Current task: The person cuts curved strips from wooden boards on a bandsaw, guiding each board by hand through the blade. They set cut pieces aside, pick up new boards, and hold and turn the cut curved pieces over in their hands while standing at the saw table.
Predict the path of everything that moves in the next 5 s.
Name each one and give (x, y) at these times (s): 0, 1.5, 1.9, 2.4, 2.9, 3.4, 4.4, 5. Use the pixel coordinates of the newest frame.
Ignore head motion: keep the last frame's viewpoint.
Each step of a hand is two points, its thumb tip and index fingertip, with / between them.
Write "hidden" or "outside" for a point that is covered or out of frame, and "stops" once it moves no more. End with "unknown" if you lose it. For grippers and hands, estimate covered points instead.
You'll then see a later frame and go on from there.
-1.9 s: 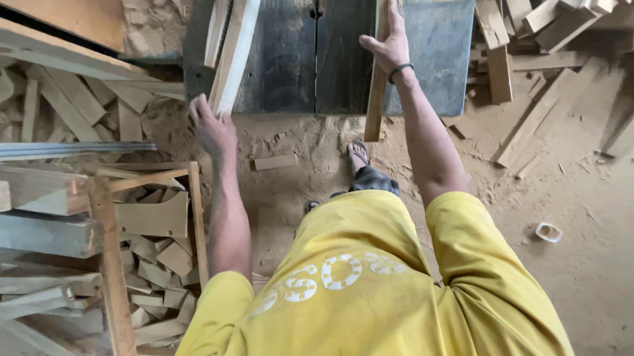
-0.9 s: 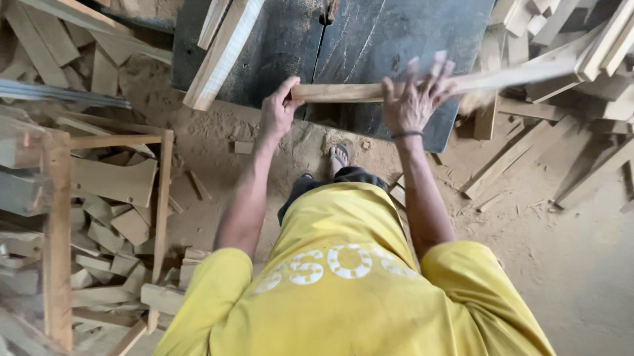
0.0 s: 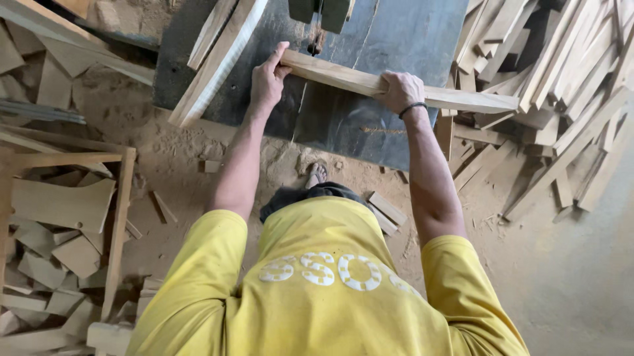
curved wooden strip: (398, 90) (404, 74) (407, 73) (409, 71) (408, 70) (411, 65) (428, 56) (431, 86)
left hand: (293, 63)/(288, 34) (295, 48)/(288, 19) (297, 49)/(289, 18) (298, 47)/(290, 17) (297, 40)/(288, 10) (300, 36)/(290, 18) (294, 18)/outside (116, 1)/outside
right hand: (374, 93)/(384, 86) (377, 77)/(387, 71) (380, 74)/(387, 71) (378, 75)/(386, 62) (376, 72)/(386, 63) (378, 69)/(389, 59) (384, 53)/(390, 44) (416, 92)/(432, 72)

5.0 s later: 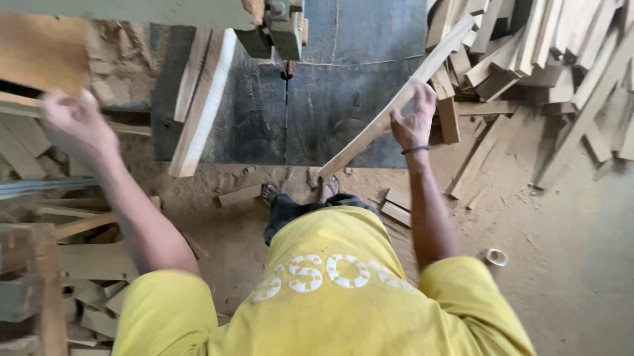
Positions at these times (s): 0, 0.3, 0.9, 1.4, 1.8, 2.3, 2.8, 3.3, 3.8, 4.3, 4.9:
curved wooden strip: (406, 95) (408, 98) (381, 117) (384, 81) (384, 71) (381, 70) (381, 73) (383, 74) (384, 70) (389, 65) (384, 78)
left hand: (95, 98)/(82, 96) (297, 180)/(294, 181) (358, 112)/(362, 94) (355, 72)/(355, 61) (354, 64)/(354, 56) (353, 61)/(353, 55) (352, 63)/(352, 54) (354, 64)/(354, 53) (354, 59)/(355, 48) (356, 54)/(358, 45) (352, 65)/(358, 60)
right hand: (392, 104)/(403, 81) (396, 107)/(414, 94) (389, 115)/(374, 104) (378, 90)/(380, 74) (374, 83)/(378, 63) (374, 81)/(377, 62) (375, 84)/(380, 68) (377, 84)/(382, 69) (377, 81)/(382, 66) (375, 75)/(382, 60) (377, 84)/(382, 75)

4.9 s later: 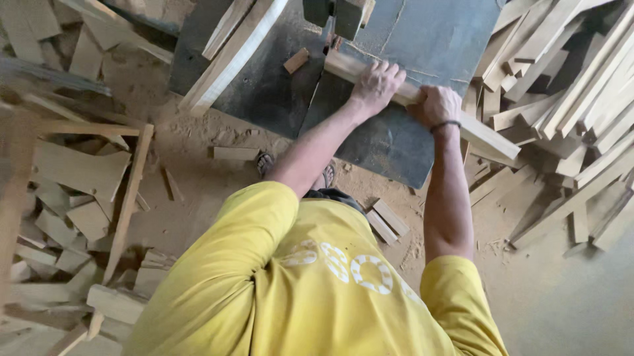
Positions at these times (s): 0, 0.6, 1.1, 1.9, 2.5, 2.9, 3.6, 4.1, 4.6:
curved wooden strip: (418, 99) (390, 143) (356, 154) (315, 169) (201, 209) hidden hidden hidden hidden
curved wooden strip with a pale sawn face: (241, 47) (241, 47) (241, 47) (241, 47) (241, 47) (241, 47) (241, 47) (241, 47) (244, 95)
left hand: (393, 74)/(400, 71) (342, 139)/(352, 128) (286, 210)/(285, 191) (254, 228)/(250, 212) (200, 264)/(201, 254) (170, 316)/(176, 308) (163, 251)/(164, 248) (197, 154)/(157, 138) (206, 182)/(197, 176)
right hand: (409, 102)/(417, 95) (390, 148)/(387, 135) (348, 171)/(347, 170) (308, 184)/(299, 177) (210, 224)/(212, 227) (227, 234)/(232, 233) (232, 226)/(236, 225) (279, 216)/(282, 214) (237, 185)/(243, 167)

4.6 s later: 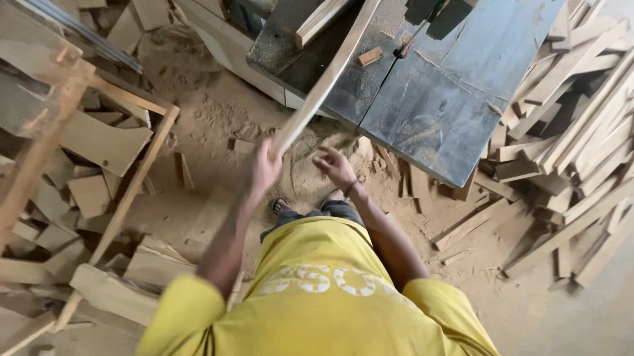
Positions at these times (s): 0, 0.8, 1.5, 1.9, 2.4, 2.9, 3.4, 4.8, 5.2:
curved wooden strip with a pale sawn face: (332, 74) (400, 166) (459, 126) (473, 101) stops
left hand: (279, 151)/(271, 144) (291, 164)/(291, 152) (374, 81)/(382, 59) (381, 58)/(393, 34) (381, 54)/(390, 32) (382, 54)/(391, 30) (387, 51)/(395, 27) (386, 48)/(397, 24) (383, 53)/(392, 26)
right hand: (312, 158)/(316, 144) (432, 155)/(415, 172) (443, 128)/(453, 124) (454, 106)/(467, 96) (455, 102)/(467, 96) (454, 103)/(467, 97) stops

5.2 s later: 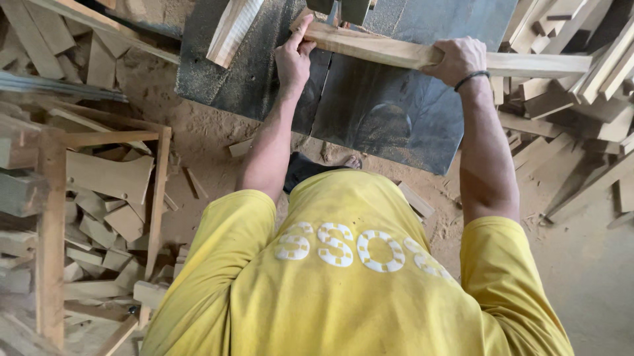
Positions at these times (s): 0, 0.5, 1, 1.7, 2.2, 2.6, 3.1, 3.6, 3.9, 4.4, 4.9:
curved wooden strip with a pale sawn face: (442, 59) (444, 60) (450, 57) (450, 82) (435, 107) (406, 112) (422, 89) (433, 67) (435, 63) stops
left hand: (316, 34)/(311, 3) (318, 30)/(312, 0) (316, 28)/(309, 11) (284, 50)/(282, 41) (276, 114)/(274, 112) (370, 122)/(385, 108) (395, 69)/(401, 54) (406, 46)/(409, 38) (406, 43)/(410, 37) stops
right hand: (418, 68)/(433, 52) (417, 66)/(432, 54) (417, 64)/(435, 55) (422, 79)/(440, 71) (442, 100)/(441, 103) (432, 105)/(424, 108) (427, 100)/(435, 75) (434, 81)/(447, 66) (435, 78)/(449, 62) stops

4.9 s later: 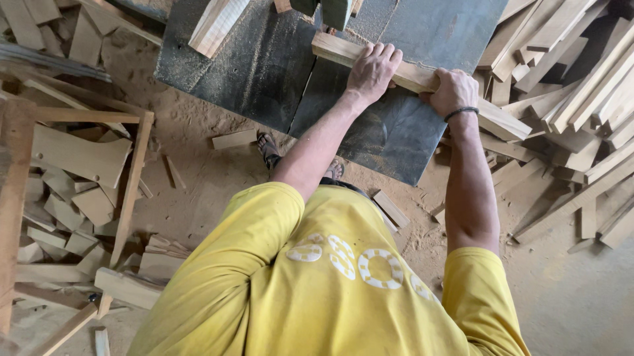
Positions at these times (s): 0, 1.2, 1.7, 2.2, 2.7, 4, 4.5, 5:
curved wooden strip with a pale sawn face: (420, 78) (420, 79) (421, 81) (423, 83) (422, 80) (282, 170) hidden hidden
left hand: (391, 57)/(398, 48) (391, 57)/(398, 48) (389, 59)/(398, 50) (387, 67)/(397, 55) (388, 63)/(402, 48) (264, 198)/(250, 177) (183, 290)/(184, 293) (93, 335)/(97, 338)
right hand: (420, 96)/(437, 81) (421, 95)/(436, 81) (419, 96)/(435, 84) (420, 96)/(434, 87) (419, 92)/(436, 83) (297, 173)/(292, 153) (227, 232)/(222, 221) (208, 220)/(207, 206)

